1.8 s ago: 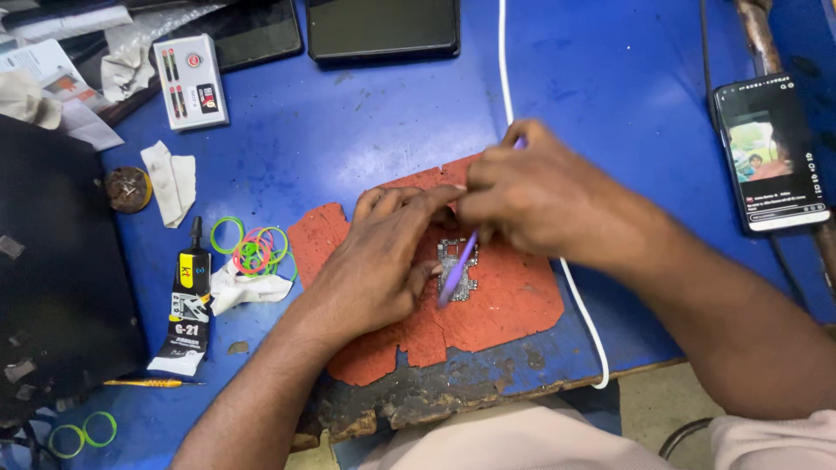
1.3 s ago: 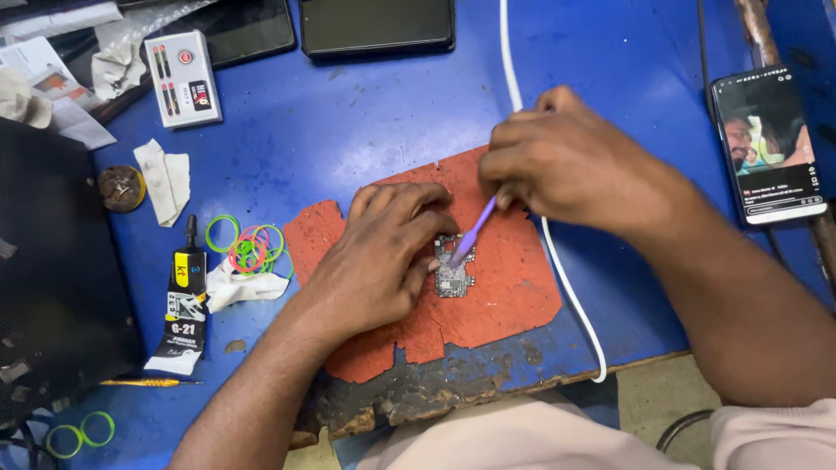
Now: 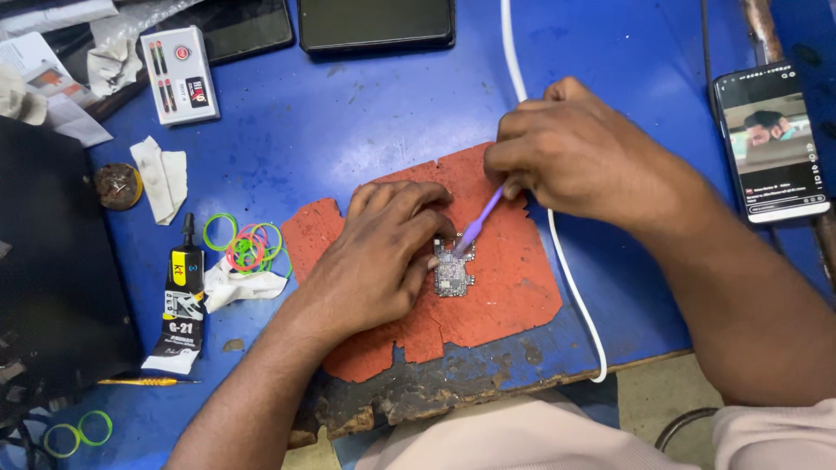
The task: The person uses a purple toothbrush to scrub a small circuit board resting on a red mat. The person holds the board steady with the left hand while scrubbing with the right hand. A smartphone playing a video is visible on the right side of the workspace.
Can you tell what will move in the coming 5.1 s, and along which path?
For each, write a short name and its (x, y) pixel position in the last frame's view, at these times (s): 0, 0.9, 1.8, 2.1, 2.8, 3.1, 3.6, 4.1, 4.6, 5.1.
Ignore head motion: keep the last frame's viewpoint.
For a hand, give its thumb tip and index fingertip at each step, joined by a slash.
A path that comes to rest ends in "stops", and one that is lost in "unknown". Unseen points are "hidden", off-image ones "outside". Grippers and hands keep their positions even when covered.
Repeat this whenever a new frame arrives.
purple toothbrush: (491, 205) (478, 228) (471, 237) (467, 248) (475, 239) (471, 243) (475, 224) (473, 221) (459, 251) (478, 215)
right hand: (506, 185)/(505, 180) (501, 220)/(488, 214) (501, 215)/(477, 216) (491, 226)/(466, 225) (503, 233)/(473, 226) (494, 229)/(471, 223) (499, 217)/(485, 209) (492, 211)/(485, 203) (476, 233)/(467, 230) (490, 198)/(491, 190)

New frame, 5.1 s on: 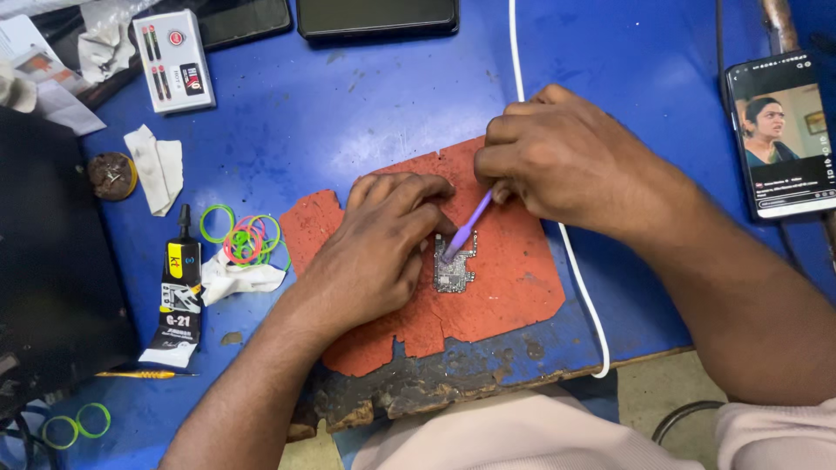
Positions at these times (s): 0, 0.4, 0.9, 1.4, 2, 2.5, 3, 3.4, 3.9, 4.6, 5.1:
purple toothbrush: (481, 208) (473, 219) (479, 217) (470, 239) (483, 217) (481, 224) (471, 238) (465, 229) (455, 245) (462, 235) (473, 225)
right hand: (494, 190)/(494, 183) (503, 214)/(483, 201) (509, 204)/(490, 195) (502, 221)/(471, 216) (507, 218)/(489, 197) (508, 216)/(490, 204) (492, 220)/(464, 217) (485, 216)/(467, 214) (482, 230)/(464, 223) (488, 227)/(472, 217) (494, 210)/(480, 202)

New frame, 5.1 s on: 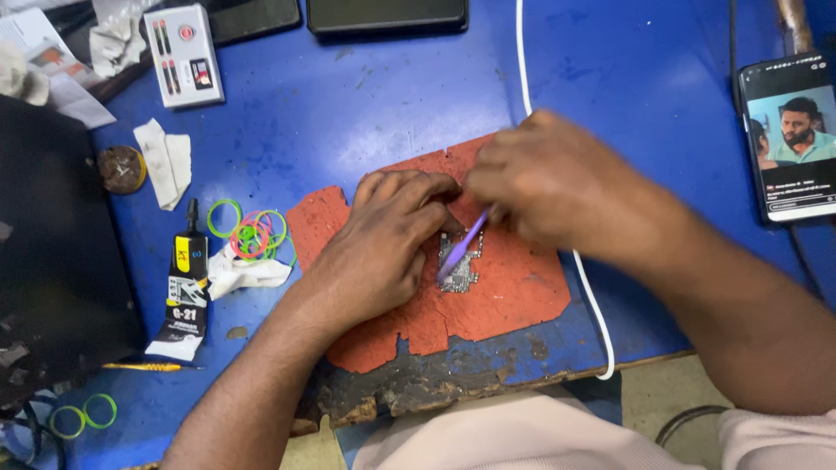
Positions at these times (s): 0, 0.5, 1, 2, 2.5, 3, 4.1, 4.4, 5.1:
purple toothbrush: (479, 223) (482, 231) (483, 220) (472, 252) (489, 211) (464, 243) (496, 208) (485, 223) (491, 216)
right hand: (500, 208)/(487, 200) (508, 219)/(477, 212) (508, 207)/(482, 202) (490, 237)/(471, 232) (508, 195)/(503, 188) (486, 231)/(473, 225) (516, 197)/(517, 192) (510, 214)/(488, 204) (517, 205)/(498, 195)

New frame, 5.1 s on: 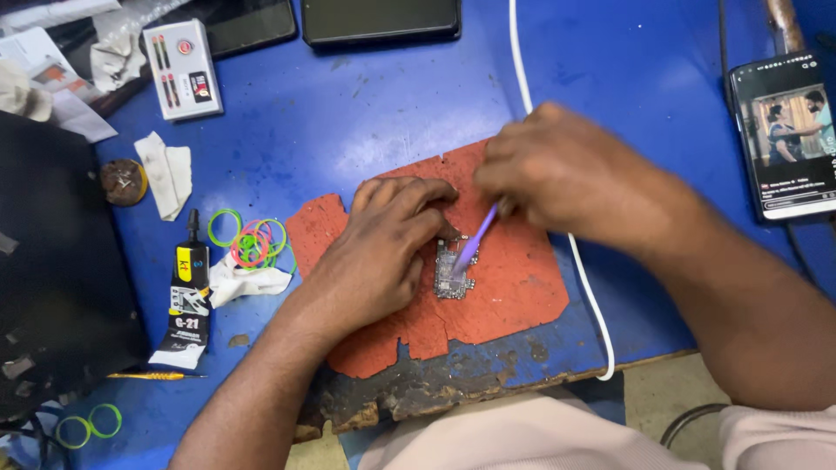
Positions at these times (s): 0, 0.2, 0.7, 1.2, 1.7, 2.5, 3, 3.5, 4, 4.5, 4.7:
purple toothbrush: (489, 219) (470, 246) (490, 214) (468, 254) (493, 212) (467, 258) (487, 219) (469, 259) (487, 218) (472, 252) (464, 264)
right hand: (514, 208)/(495, 199) (487, 230)/(468, 225) (512, 195)/(505, 193) (488, 235)/(472, 231) (507, 194)/(510, 189) (490, 242)/(470, 236) (501, 203)/(494, 197) (487, 249)/(462, 237) (507, 209)/(500, 198) (489, 240)/(464, 232) (488, 242)/(470, 235)

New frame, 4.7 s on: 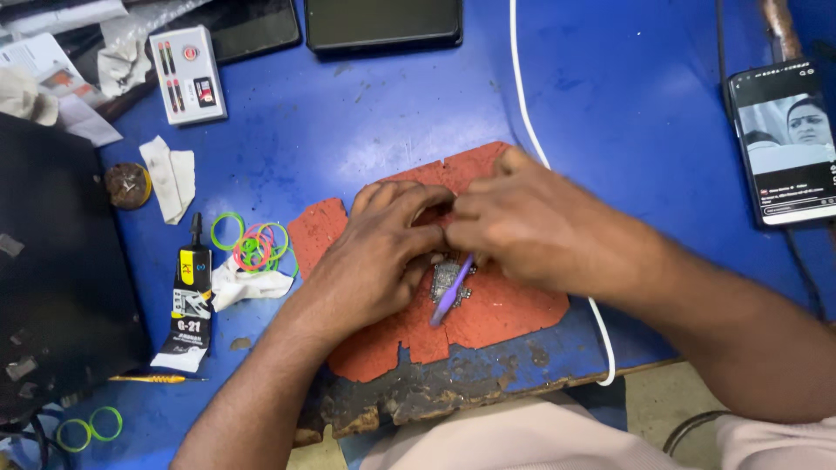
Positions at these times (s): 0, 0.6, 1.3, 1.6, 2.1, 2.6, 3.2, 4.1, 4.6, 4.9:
purple toothbrush: (466, 266) (465, 248) (462, 246) (460, 248) (458, 248) (480, 221) (486, 221) (482, 244) (479, 241) (477, 235)
right hand: (490, 244)/(472, 237) (477, 234)/(471, 232) (485, 234)/(471, 229) (478, 234)/(469, 233) (478, 230)/(474, 231) (499, 209)/(489, 200) (516, 214)/(496, 204) (502, 231)/(478, 221) (497, 225)/(476, 218) (496, 222)/(475, 216)

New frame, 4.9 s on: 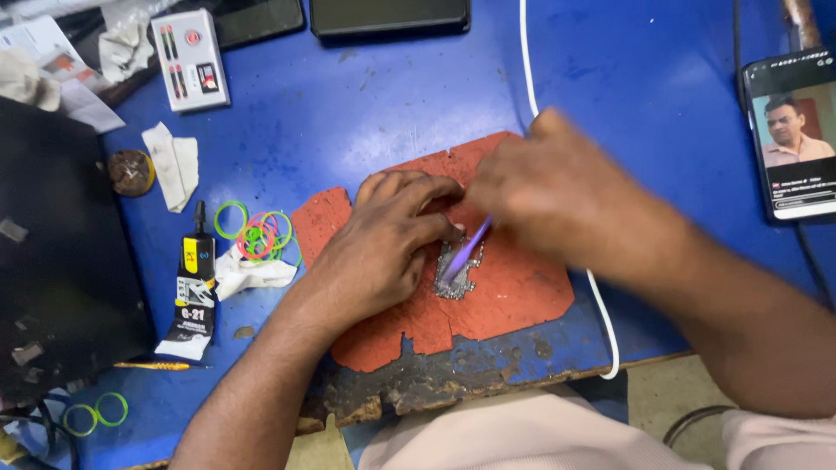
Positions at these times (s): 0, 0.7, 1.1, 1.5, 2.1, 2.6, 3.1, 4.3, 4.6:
purple toothbrush: (482, 228) (460, 259) (482, 218) (472, 234) (489, 220) (480, 239) (470, 264) (457, 269) (456, 266)
right hand: (502, 215)/(481, 209) (475, 243)/(474, 240) (505, 209)/(499, 197) (492, 222)/(467, 218) (523, 213)/(505, 204) (514, 233)/(469, 224) (487, 239)/(476, 243) (475, 248)/(469, 249) (478, 247)/(472, 250)

